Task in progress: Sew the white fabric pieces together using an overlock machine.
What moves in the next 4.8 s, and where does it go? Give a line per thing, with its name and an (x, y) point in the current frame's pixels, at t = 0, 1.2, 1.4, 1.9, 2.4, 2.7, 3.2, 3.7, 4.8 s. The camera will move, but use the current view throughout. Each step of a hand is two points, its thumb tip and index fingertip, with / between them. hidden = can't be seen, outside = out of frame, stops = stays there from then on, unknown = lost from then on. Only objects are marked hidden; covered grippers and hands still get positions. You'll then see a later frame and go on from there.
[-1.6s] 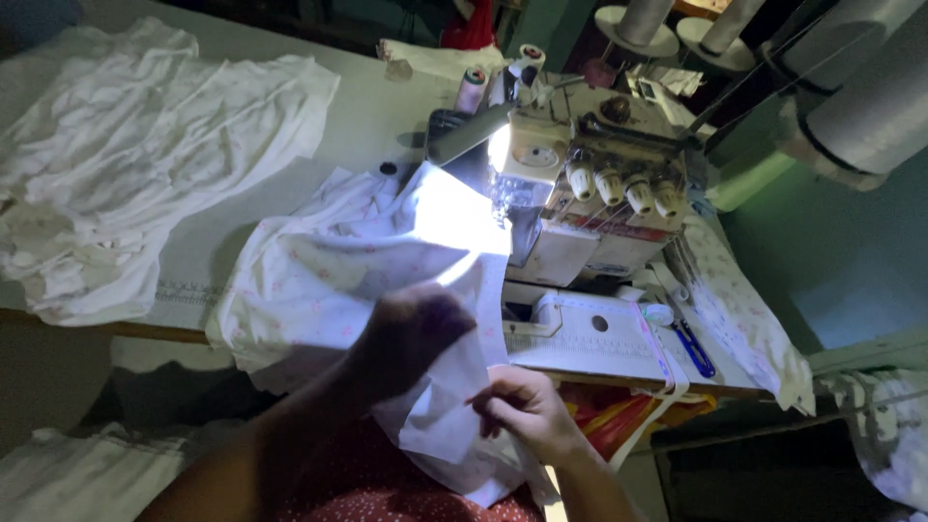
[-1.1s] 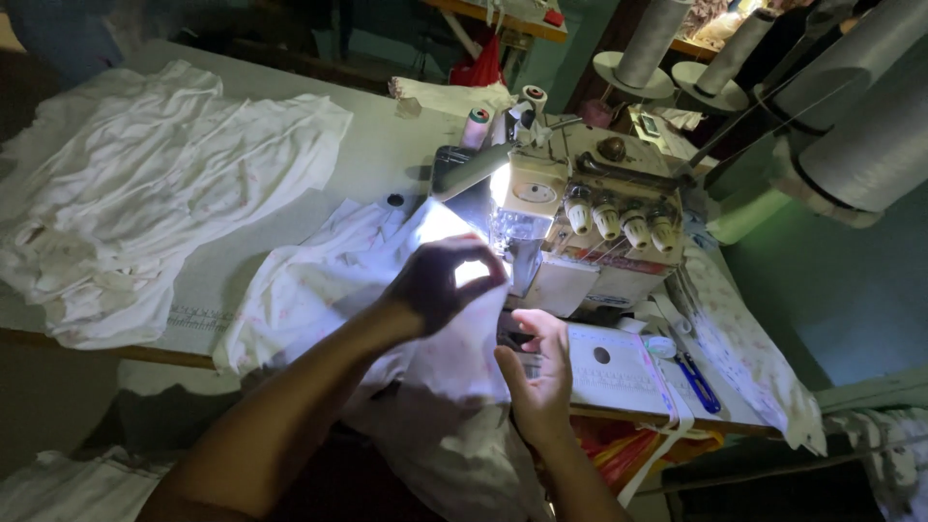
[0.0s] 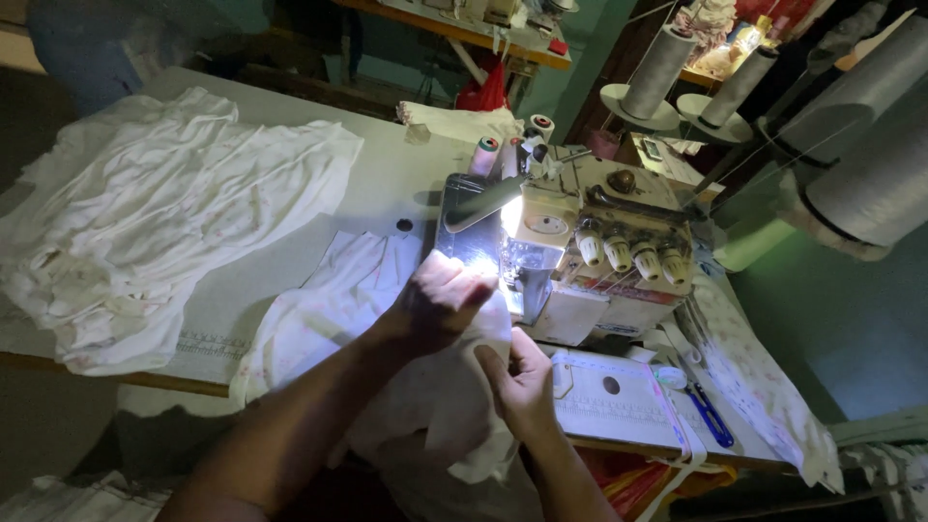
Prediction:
white garment with faint pink print: (413, 370) (415, 369) (421, 369) (402, 372) (403, 373) (404, 373) (405, 372) (405, 373) (398, 338)
left hand: (487, 283)/(481, 293) (496, 302)/(498, 287) (482, 292)/(491, 284) (488, 307)/(475, 298) (487, 298)/(484, 299) (484, 292)/(495, 283) (487, 296)/(494, 284) (481, 294)/(494, 281) (500, 347)/(518, 304)
right hand: (481, 347)/(485, 358) (516, 394)/(503, 379) (513, 349)/(502, 318) (469, 373)/(461, 352) (462, 393)/(455, 357) (458, 410)/(449, 374) (469, 395)/(466, 374) (456, 410)/(453, 389) (506, 403)/(494, 389)

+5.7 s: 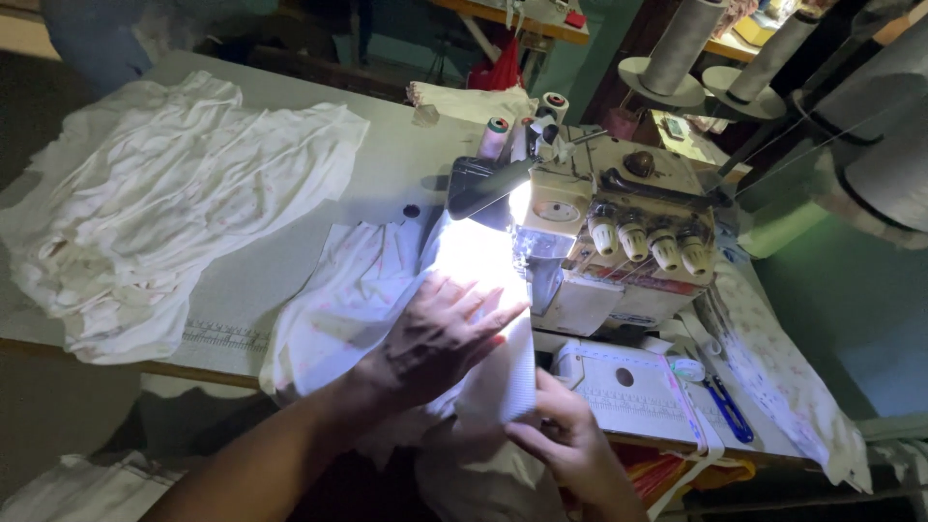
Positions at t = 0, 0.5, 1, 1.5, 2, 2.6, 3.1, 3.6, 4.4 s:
white garment with faint pink print: (399, 326) (425, 343) (417, 288) (401, 350) (406, 354) (417, 353) stops
left hand: (502, 331)/(522, 303) (498, 294)/(500, 256) (250, 271)/(250, 258) (499, 311)/(517, 291) (500, 297)/(514, 286) (493, 283)/(491, 284) (507, 290)/(506, 281) (497, 293)/(511, 275) (509, 295)/(507, 291)
right hand: (508, 426)/(501, 421) (510, 349)/(520, 368) (499, 372)/(499, 374) (493, 378)/(482, 368) (488, 393)/(494, 403) (499, 380)/(509, 400) (498, 381)/(504, 396) (501, 383)/(503, 394) (501, 367)/(505, 385)

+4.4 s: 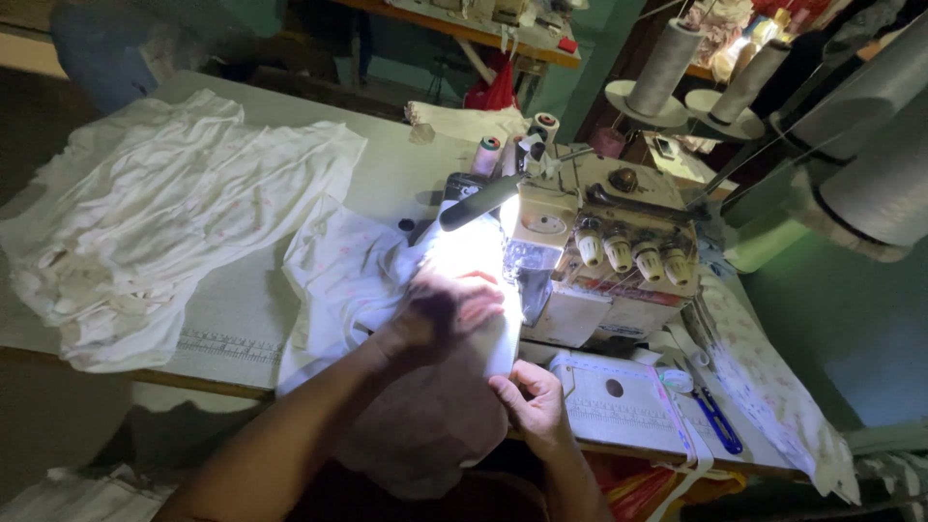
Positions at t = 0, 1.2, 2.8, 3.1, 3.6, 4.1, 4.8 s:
white garment with faint pink print: (409, 362) (411, 361) (386, 331) (389, 332) stops
left hand: (502, 306)/(500, 303) (504, 286)/(505, 278) (450, 336)/(489, 316) (466, 332)/(497, 315) (497, 418)/(501, 392) (498, 303)/(488, 306) (499, 283)/(502, 273)
right hand: (494, 378)/(498, 396) (499, 376)/(491, 377) (490, 398)/(492, 402) (512, 395)/(507, 394) (518, 373)/(492, 375) (498, 365)/(509, 396) (500, 370)/(506, 393)

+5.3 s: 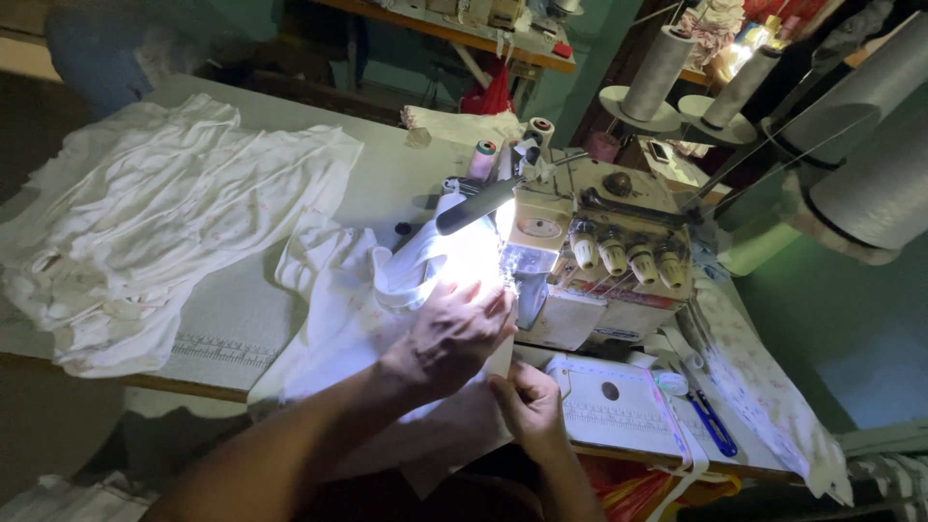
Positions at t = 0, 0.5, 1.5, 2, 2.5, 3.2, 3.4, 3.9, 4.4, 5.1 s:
white garment with faint pink print: (389, 334) (387, 330) (389, 327) (388, 332) (394, 328) (402, 321) (403, 315) (402, 306) (401, 321) (390, 346)
left hand: (509, 325)/(505, 305) (508, 324)/(510, 289) (501, 298)/(499, 306) (513, 321)/(514, 288) (496, 325)/(515, 307) (508, 305)/(507, 296) (504, 298)/(506, 292) (499, 307)/(490, 314) (490, 309)/(503, 292) (428, 262)/(429, 240)
right hand: (493, 378)/(483, 374) (495, 372)/(511, 399) (502, 371)/(518, 395) (499, 369)/(519, 394) (503, 385)/(513, 361) (500, 367)/(497, 345) (490, 350)/(487, 329) (490, 352)/(487, 340) (471, 338)/(471, 350) (460, 346)/(450, 349)

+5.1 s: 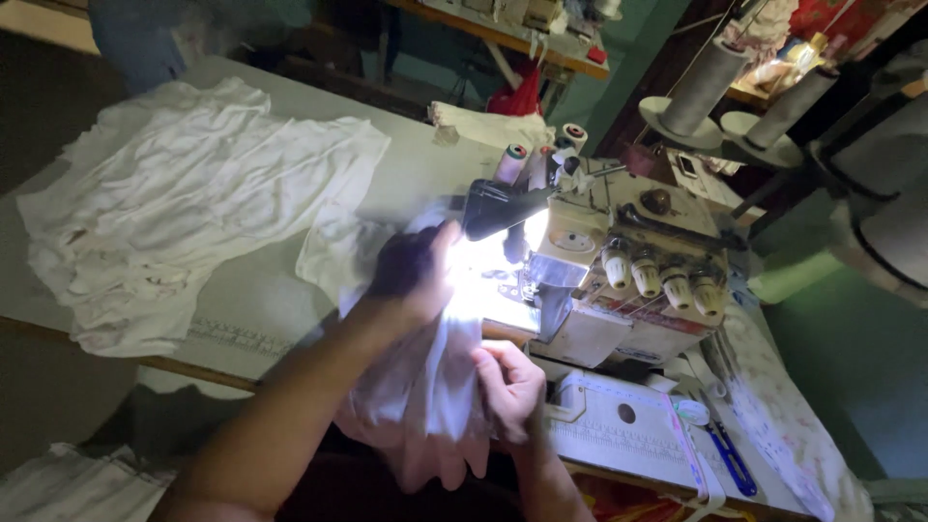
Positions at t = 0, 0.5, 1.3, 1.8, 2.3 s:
white garment with faint pink print: (406, 348) (405, 378) (419, 407) (377, 413) (389, 430)
left hand: (451, 266)/(454, 242) (513, 427)/(525, 389) (362, 394)/(341, 369) (267, 369)/(276, 359) (261, 461)/(274, 440)
right hand: (478, 355)/(467, 356) (555, 336)/(538, 345) (569, 423)/(564, 398) (450, 433)/(461, 406) (518, 445)/(509, 424)

